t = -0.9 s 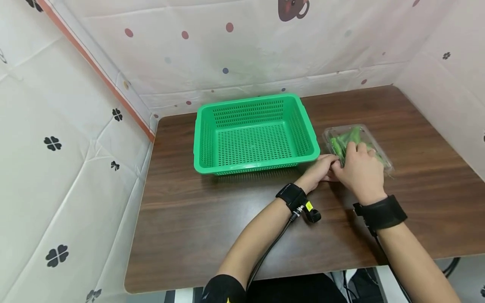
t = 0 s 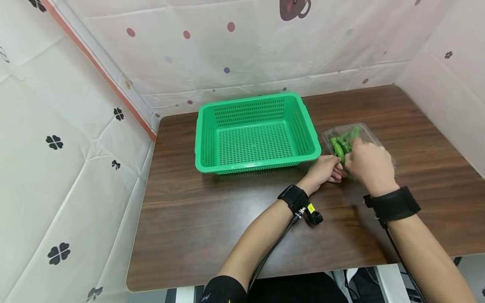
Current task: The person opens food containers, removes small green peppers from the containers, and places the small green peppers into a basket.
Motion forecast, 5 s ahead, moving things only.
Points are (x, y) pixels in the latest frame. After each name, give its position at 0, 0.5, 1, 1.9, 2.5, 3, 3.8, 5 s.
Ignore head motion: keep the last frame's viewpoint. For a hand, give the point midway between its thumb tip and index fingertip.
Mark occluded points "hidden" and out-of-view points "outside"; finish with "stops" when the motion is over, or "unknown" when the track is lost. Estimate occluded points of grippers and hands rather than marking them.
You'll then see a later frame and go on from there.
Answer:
clear plastic clamshell container: (355, 148) (354, 149) (355, 150) (360, 150) (363, 150) (364, 149) (371, 149) (373, 150)
right hand: (361, 153) (364, 154) (366, 140) (386, 134) (400, 136) (411, 140) (425, 138) (427, 138)

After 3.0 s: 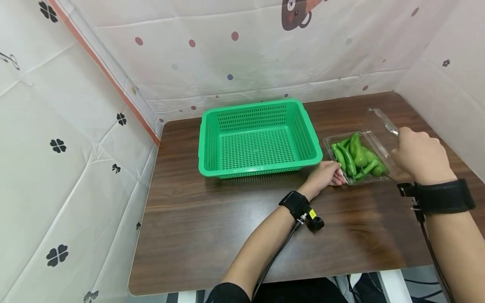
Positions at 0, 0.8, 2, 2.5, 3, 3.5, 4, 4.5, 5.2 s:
clear plastic clamshell container: (365, 153) (371, 153) (372, 153) (375, 154) (377, 154) (379, 154) (381, 155) (378, 158) (375, 161)
right hand: (410, 145) (424, 143) (426, 143) (435, 138) (438, 134) (443, 142) (441, 146) (432, 159) (419, 169)

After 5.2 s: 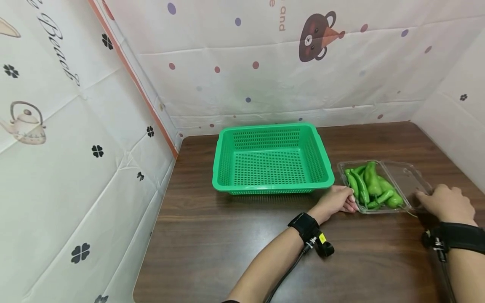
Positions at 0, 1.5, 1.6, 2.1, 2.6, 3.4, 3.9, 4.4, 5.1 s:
left hand: (359, 198) (238, 163) (241, 174) (246, 190) (244, 187) (244, 188) (243, 190) (244, 191) (251, 189)
right hand: (436, 198) (377, 174) (377, 174) (377, 176) (377, 180) (375, 186) stops

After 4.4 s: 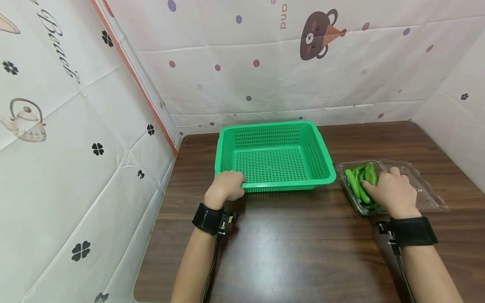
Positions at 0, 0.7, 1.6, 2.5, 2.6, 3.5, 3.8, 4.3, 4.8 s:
thick green pepper: (371, 173) (370, 173) (374, 158) (308, 133) (301, 133) (275, 149) (278, 148) stops
right hand: (376, 187) (375, 189) (380, 170) (316, 138) (310, 140) (284, 151) (286, 151) stops

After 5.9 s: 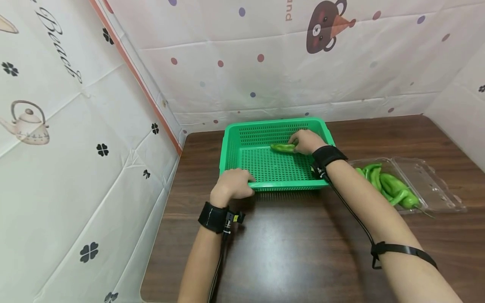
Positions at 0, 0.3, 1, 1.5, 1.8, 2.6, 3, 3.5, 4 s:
left hand: (255, 187) (254, 187) (254, 187) (255, 184) (256, 186) (258, 197) (256, 190) stops
right hand: (294, 148) (294, 148) (293, 149) (290, 142) (289, 141) (297, 133) (331, 136) (370, 173) (370, 185)

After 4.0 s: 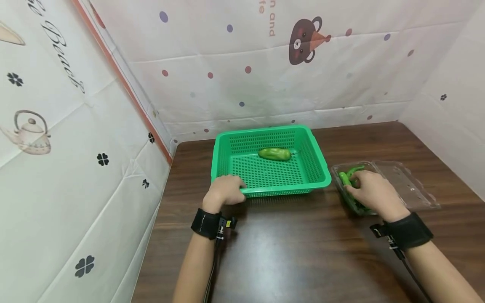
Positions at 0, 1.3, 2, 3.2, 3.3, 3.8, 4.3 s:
slender green pepper: (346, 181) (349, 179) (352, 175) (348, 162) (346, 161) (320, 151) (294, 148)
right hand: (352, 186) (354, 183) (358, 179) (354, 166) (351, 164) (326, 154) (301, 148)

